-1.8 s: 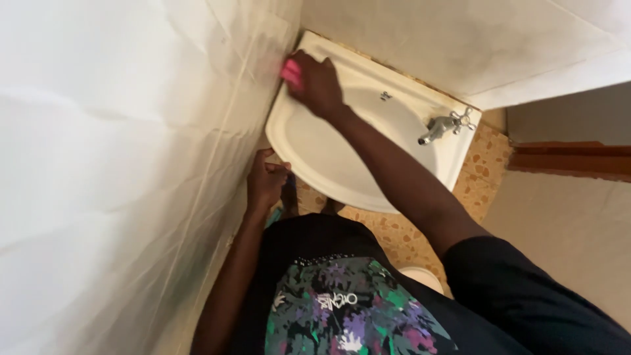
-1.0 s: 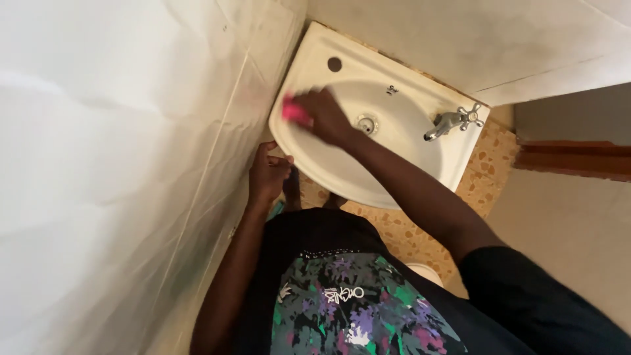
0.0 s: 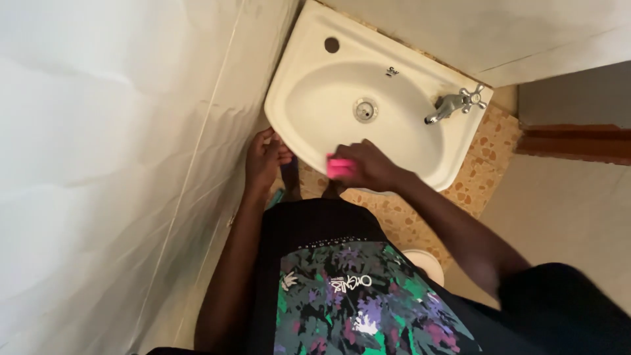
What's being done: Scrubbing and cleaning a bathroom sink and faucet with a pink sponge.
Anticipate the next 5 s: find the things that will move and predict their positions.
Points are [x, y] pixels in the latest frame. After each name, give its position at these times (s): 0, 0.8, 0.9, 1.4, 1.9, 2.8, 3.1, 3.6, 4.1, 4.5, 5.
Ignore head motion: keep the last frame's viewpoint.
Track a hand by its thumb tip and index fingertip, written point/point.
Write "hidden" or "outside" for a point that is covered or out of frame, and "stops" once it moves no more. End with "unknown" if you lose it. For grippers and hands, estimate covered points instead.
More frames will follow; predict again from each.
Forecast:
pink scrub brush: [341, 167] [340, 42] [293, 70] [297, 82] [297, 74] [320, 145] [281, 107] [280, 117] [277, 100] [323, 155] [285, 135]
left hand: [277, 135]/[279, 129] [291, 137]/[277, 126] [290, 136]/[276, 126] [292, 137]/[279, 127] [293, 139]/[281, 129] [283, 134]/[279, 128] [270, 133]/[276, 126] [264, 127]/[274, 125] [266, 127]/[277, 124] stops
right hand: [336, 182]/[331, 161] [286, 102]/[283, 74] [288, 92]/[287, 61] [291, 96]/[299, 68] [302, 78]/[302, 77] [318, 160]/[317, 133] [282, 118]/[278, 89] [284, 119]/[282, 121] [275, 104]/[279, 96] [334, 162]/[327, 161] [290, 136]/[284, 132]

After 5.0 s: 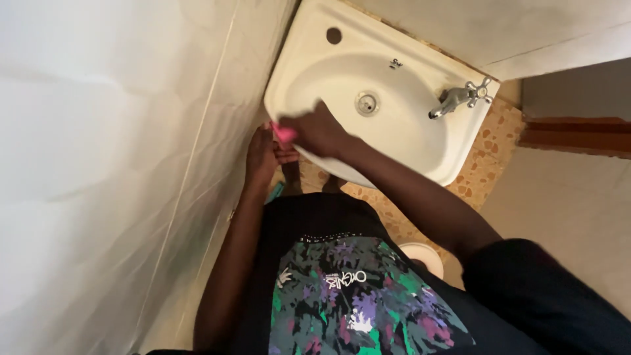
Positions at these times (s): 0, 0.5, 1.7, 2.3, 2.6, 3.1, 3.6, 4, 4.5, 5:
pink scrub brush: [284, 133] [331, 158] [454, 131] [348, 83] [325, 126] [376, 101] [372, 98] [364, 102] [342, 119] [308, 117]
left hand: [267, 127]/[276, 126] [280, 133]/[272, 125] [289, 136]/[279, 126] stops
right hand: [288, 134]/[283, 130] [322, 170]/[328, 156] [441, 139]/[452, 124] [341, 92]/[344, 83] [323, 136]/[324, 127] [371, 105]/[385, 97] [371, 102]/[372, 95] [377, 102]/[381, 93] [341, 124]/[342, 119] [306, 127]/[305, 113]

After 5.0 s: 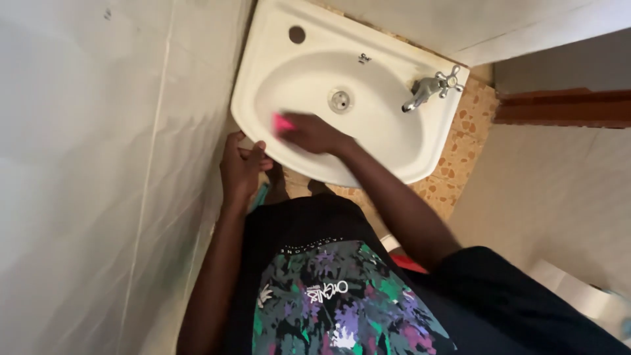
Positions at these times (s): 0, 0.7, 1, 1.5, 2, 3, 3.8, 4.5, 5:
pink scrub brush: [283, 123] [343, 121] [274, 102] [281, 93] [325, 81] [354, 69] [361, 77] [347, 73] [335, 73]
right hand: [281, 133]/[280, 119] [317, 128]/[318, 127] [274, 110]/[277, 96] [281, 98]/[286, 88] [319, 86]/[326, 79] [357, 78]/[360, 66] [350, 83]/[354, 80] [335, 82]/[338, 75] [328, 84]/[323, 77]

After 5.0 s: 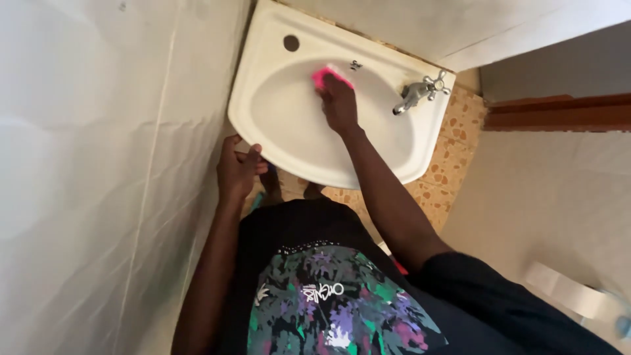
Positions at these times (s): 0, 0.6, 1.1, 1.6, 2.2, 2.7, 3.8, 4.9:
pink scrub brush: [329, 79] [267, 114] [274, 44] [307, 33] [336, 100] [384, 117] [313, 65] [365, 67]
left hand: [260, 144]/[246, 137] [257, 141]/[244, 134] [262, 144]/[250, 136] [263, 145]/[251, 136] [260, 145]/[249, 150] [384, 145]/[380, 106] [314, 81]/[305, 44] [350, 84]/[347, 52]
right hand: [323, 90]/[318, 83] [274, 123]/[264, 112] [265, 57]/[276, 47] [294, 31]/[311, 21] [333, 107]/[343, 98] [383, 141]/[382, 126] [428, 171]/[424, 164] [418, 168]/[414, 163]

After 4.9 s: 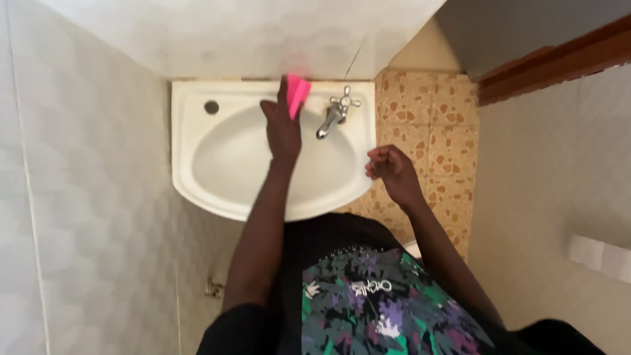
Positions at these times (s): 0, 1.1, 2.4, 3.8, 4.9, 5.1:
pink scrub brush: [297, 95] [237, 106] [295, 131] [287, 146] [265, 150] [265, 150]
left hand: [291, 114]/[277, 90] [234, 114]/[235, 93] [301, 148]/[286, 129] [286, 154]/[282, 147] [303, 132]/[304, 134] [309, 95]/[316, 96]
right hand: [376, 159]/[372, 155] [377, 157]/[374, 154] [351, 119]/[357, 111] [341, 119]/[348, 107] [337, 117]/[344, 97] [337, 116]/[341, 97]

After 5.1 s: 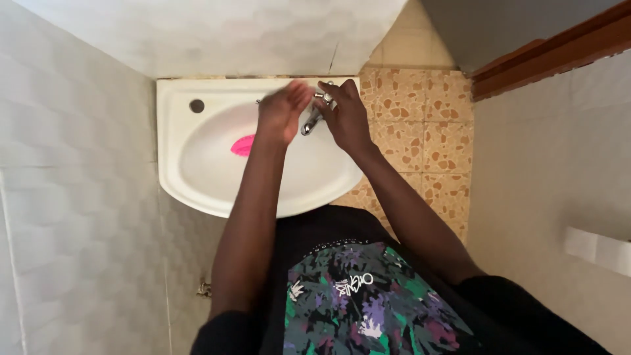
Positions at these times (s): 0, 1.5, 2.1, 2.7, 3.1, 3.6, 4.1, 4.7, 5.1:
left hand: [291, 83]/[298, 84] [303, 121]/[308, 121] [286, 86]/[292, 97] [366, 61]/[368, 73] [287, 122]/[294, 123] [292, 128]/[302, 128] [294, 126]/[303, 128] [298, 120]/[303, 124] [301, 120]/[305, 125]
right hand: [317, 103]/[320, 83] [327, 108]/[324, 92] [368, 111]/[376, 101] [370, 108]/[365, 81] [352, 114]/[355, 79] [330, 124]/[343, 87] [330, 139]/[335, 101] [326, 104]/[316, 95] [324, 107]/[317, 81]

